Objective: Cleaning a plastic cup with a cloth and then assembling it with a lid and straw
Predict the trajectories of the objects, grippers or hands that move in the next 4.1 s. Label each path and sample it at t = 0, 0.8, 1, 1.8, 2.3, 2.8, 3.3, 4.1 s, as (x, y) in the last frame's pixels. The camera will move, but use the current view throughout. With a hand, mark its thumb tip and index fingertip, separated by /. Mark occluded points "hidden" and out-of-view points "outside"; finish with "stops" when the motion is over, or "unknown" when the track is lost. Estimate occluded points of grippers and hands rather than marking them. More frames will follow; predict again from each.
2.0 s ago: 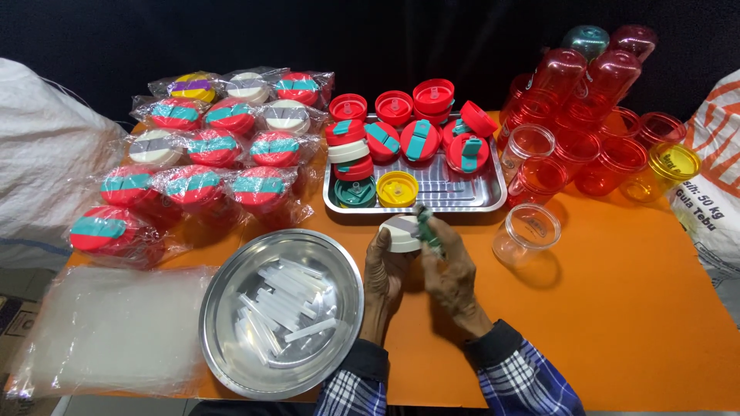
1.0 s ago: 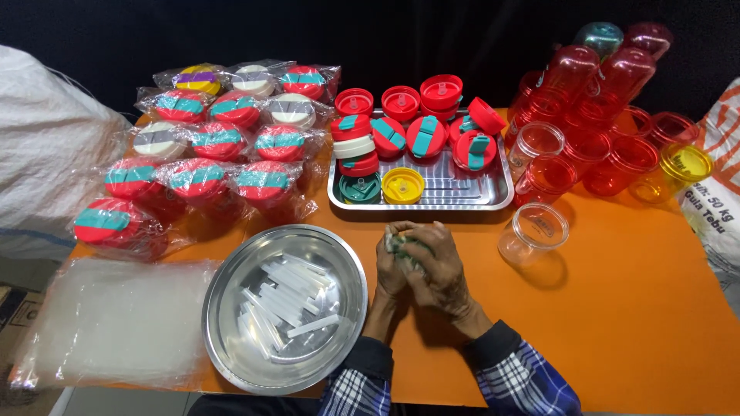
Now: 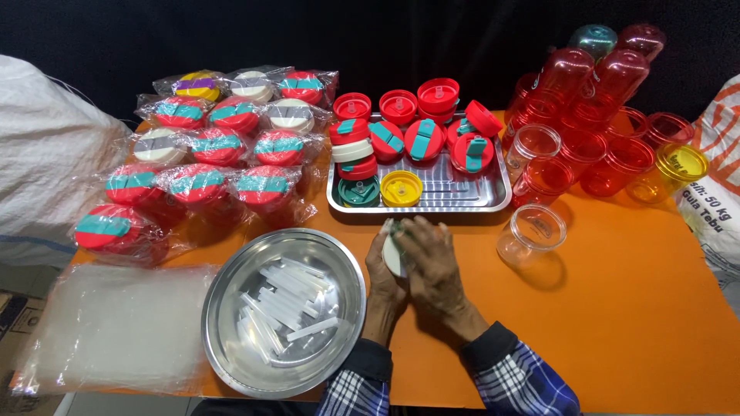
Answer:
white lid with gray flap: (394, 253) (396, 243) (389, 240) (400, 234) (422, 258) (393, 233) (416, 238) (410, 249)
green and white patterned cloth: (400, 236) (422, 230) (414, 243) (387, 262) (433, 230) (412, 247) (412, 263) (440, 258)
left hand: (383, 226)/(405, 220) (374, 233)/(390, 221) (364, 230)/(394, 217) (378, 227)/(408, 228) (395, 238)/(417, 224) (365, 224)/(393, 214) (402, 226)/(421, 214) (396, 226)/(414, 223)
right hand: (406, 252)/(397, 234) (424, 237)/(419, 220) (413, 257)/(412, 237) (392, 278)/(383, 256) (440, 226)/(431, 221) (413, 261)/(414, 239) (411, 259)/(406, 248) (441, 254)/(444, 257)

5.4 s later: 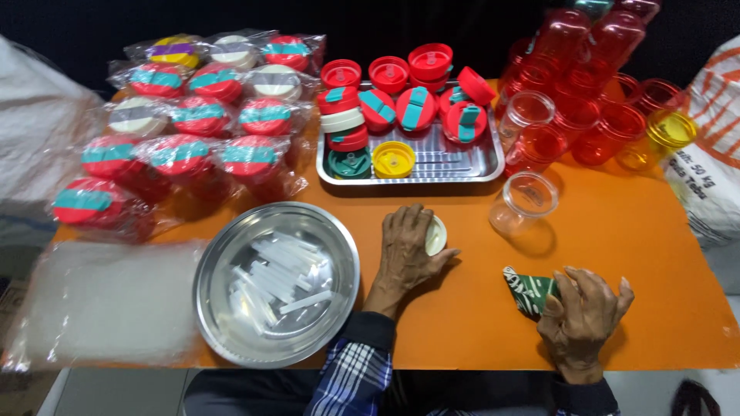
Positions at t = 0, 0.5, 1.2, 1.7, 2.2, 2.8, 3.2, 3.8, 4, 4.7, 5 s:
white lid with gray flap: (431, 236) (421, 240) (421, 240) (421, 240) (421, 240) (414, 228) stops
translucent plastic straw: hidden hidden hidden (291, 236) (431, 196) (428, 211) (427, 213) stops
left hand: (459, 252)/(431, 215) (390, 270)/(397, 255) (311, 306)/(300, 274) (310, 285)/(298, 249) (462, 281)/(406, 230) (426, 236)/(419, 223) (422, 232)/(419, 224) (423, 233)/(418, 224) (421, 233)/(418, 224) (423, 231)/(422, 227) (425, 228)/(421, 227)
right hand: (552, 299)/(557, 276) (410, 272)/(405, 263) (310, 254)/(307, 251) (311, 247)/(301, 236) (423, 209)/(423, 198) (423, 220)/(421, 209) (424, 218)/(421, 210) (424, 222)/(419, 213) (424, 222)/(419, 212) (424, 222)/(421, 213) (425, 223)/(424, 216)

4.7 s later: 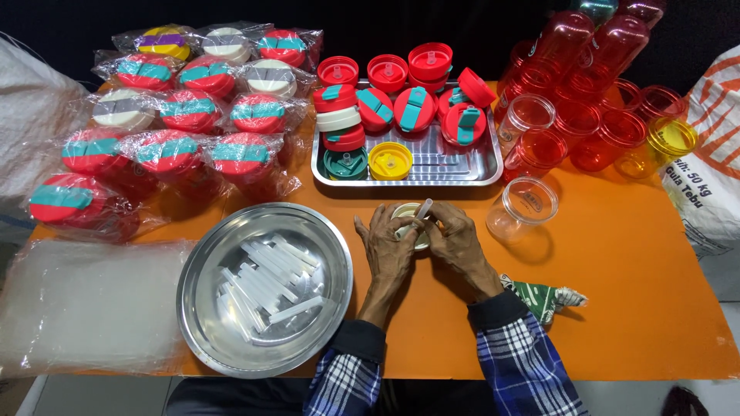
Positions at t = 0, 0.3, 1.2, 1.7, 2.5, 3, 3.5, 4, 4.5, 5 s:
left hand: (419, 229)/(418, 224) (421, 226)/(417, 224) (421, 224)/(415, 223) (419, 228)/(416, 223) (418, 227)/(417, 223) (416, 229)/(417, 225) (414, 228)/(418, 226) (417, 225)/(417, 223) (419, 231)/(405, 203) (439, 251)/(400, 206)
right hand: (420, 220)/(417, 210) (421, 221)/(420, 213) (415, 226)/(418, 203) (419, 221)/(416, 209) (419, 219)/(422, 217) (416, 218)/(422, 217) (415, 219)/(423, 217) (413, 218)/(419, 212) (416, 219)/(421, 206) (450, 240)/(454, 226)

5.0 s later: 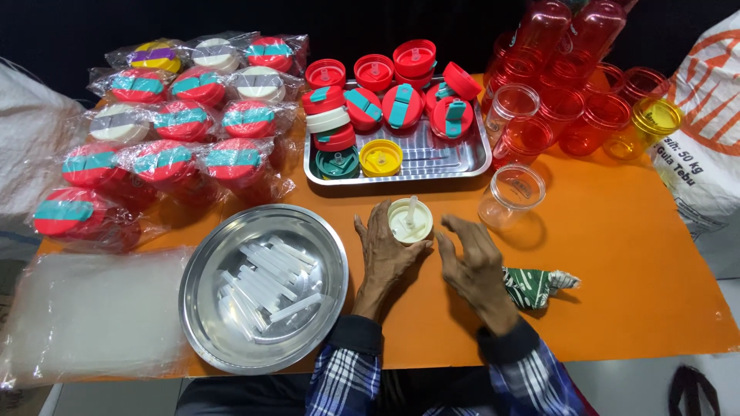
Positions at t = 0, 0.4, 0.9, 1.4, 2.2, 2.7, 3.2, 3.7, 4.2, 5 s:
white lid with gray flap: (409, 222) (414, 227) (407, 236) (407, 260) (400, 265) (406, 272) (410, 281) (412, 266) (407, 263) (406, 263)
green and white patterned cloth: (532, 288) (536, 284) (493, 298) (422, 250) (421, 263) (448, 257) (435, 275) (464, 260) (448, 243) (463, 236)
translucent plastic straw: (412, 211) (421, 206) (424, 208) (440, 239) (440, 245) (429, 261) (444, 273) (440, 247) (441, 236) (437, 238)
left hand: (432, 244)/(391, 202) (437, 246)/(397, 206) (418, 244)/(396, 213) (404, 262)/(394, 236) (405, 273)/(386, 239) (371, 254)/(399, 253) (387, 243)/(414, 250) (390, 255)/(404, 244) (412, 267)/(388, 241) (415, 271)/(386, 242)
right hand: (440, 232)/(443, 218) (490, 300)/(518, 263) (509, 309)/(493, 288) (440, 271)/(431, 249) (432, 271)/(414, 258) (457, 256)/(448, 236) (445, 271)/(433, 256) (471, 251)/(462, 250) (459, 260)/(445, 241) (469, 228)/(462, 229)

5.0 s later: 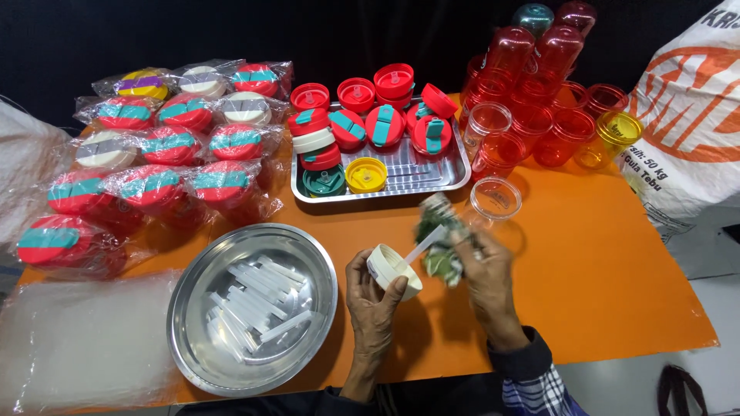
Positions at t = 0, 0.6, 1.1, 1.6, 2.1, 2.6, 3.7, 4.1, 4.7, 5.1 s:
white lid with gray flap: (393, 273) (386, 266) (381, 263) (369, 262) (378, 212) (390, 220) (396, 218) stops
green and white patterned cloth: (441, 240) (458, 277) (477, 272) stops
clear plastic cup: (490, 207) (490, 207) (490, 207) (467, 213) (396, 240) (402, 248) (395, 244) (391, 237) stops
translucent plastic straw: (421, 247) (407, 240) (401, 240) (408, 244) hidden hidden hidden hidden hidden hidden
left hand: (402, 280)/(373, 253) (373, 262)/(369, 246) (368, 257)/(365, 245) (373, 267)/(342, 239) (413, 230)/(371, 181) (416, 242)/(392, 193) (412, 246)/(373, 207) (420, 236)/(374, 203) (418, 236)/(374, 205) (425, 236)/(376, 203)
right hand: (451, 236)/(445, 237) (463, 261)/(455, 260) (482, 236)/(541, 190) (445, 224)/(493, 179) (378, 247)/(404, 205) (386, 257)/(408, 211) (411, 261)/(415, 209) (424, 229)/(447, 190) (391, 243)/(384, 190) (407, 241)/(370, 194)

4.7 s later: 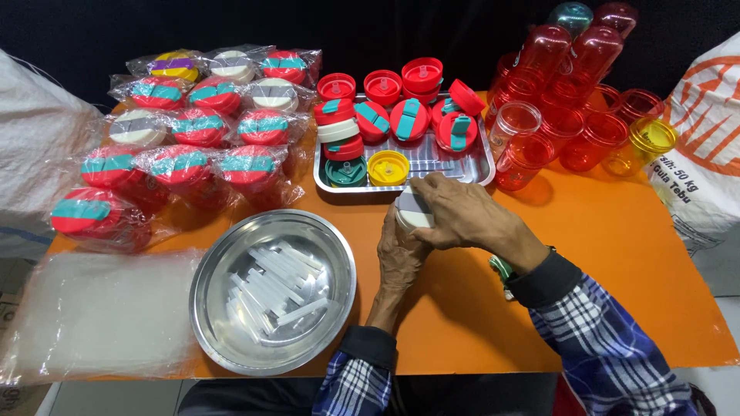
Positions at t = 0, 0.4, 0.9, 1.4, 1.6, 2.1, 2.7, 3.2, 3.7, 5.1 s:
left hand: (440, 233)/(398, 199) (448, 233)/(401, 197) (447, 230)/(402, 199) (443, 234)/(401, 199) (444, 234)/(401, 200) (445, 233)/(398, 198) (446, 230)/(411, 207) (448, 234)/(403, 201) stops
right hand: (415, 238)/(409, 184) (432, 237)/(397, 187) (423, 246)/(409, 189) (412, 238)/(416, 188) (409, 233)/(424, 191) (425, 252)/(402, 180) (394, 228)/(436, 194) (442, 234)/(405, 190) (407, 219)/(444, 200) (442, 250)/(402, 184)

